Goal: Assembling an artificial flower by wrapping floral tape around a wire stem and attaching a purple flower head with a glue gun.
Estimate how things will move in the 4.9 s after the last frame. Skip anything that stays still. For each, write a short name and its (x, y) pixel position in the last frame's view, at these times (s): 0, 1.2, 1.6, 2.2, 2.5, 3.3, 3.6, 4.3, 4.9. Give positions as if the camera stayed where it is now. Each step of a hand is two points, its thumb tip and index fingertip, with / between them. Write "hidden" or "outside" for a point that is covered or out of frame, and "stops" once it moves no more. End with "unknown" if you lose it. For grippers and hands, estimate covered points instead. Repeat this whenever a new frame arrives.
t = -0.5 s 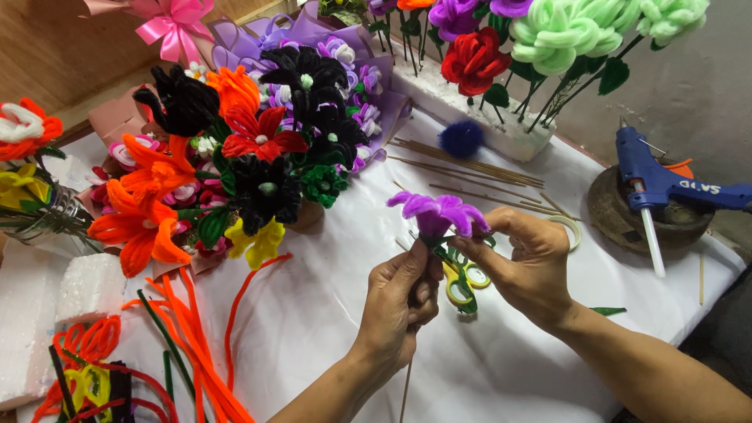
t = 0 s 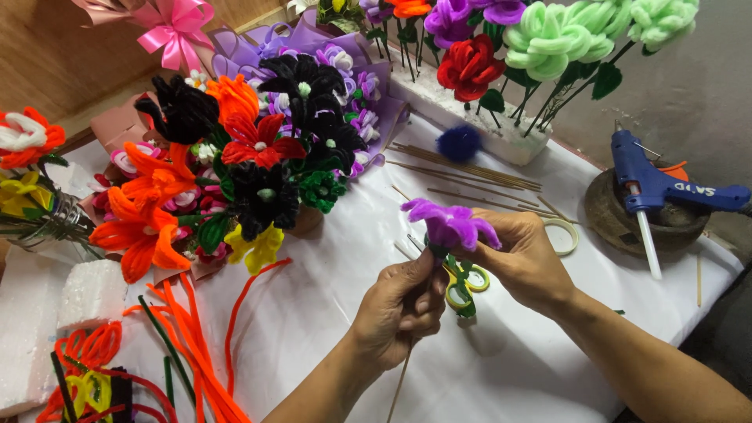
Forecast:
purple pipe-cleaner flower on a stem: (449, 227) (441, 226) (442, 225) (438, 226) (439, 227) (440, 219) stops
left hand: (428, 250)/(437, 290) (427, 252)/(420, 269) (430, 253)/(438, 256) (429, 253)/(439, 267) (427, 255)/(439, 268) (440, 248)/(430, 238) (425, 248)/(426, 235) (419, 250)/(425, 248) (421, 247)/(421, 234)
right hand: (456, 244)/(440, 241) (451, 245)/(447, 240) (451, 242)/(448, 237) (453, 244)/(451, 243) (453, 245)/(439, 238) (441, 242)/(437, 234) (446, 244)/(434, 231) stops

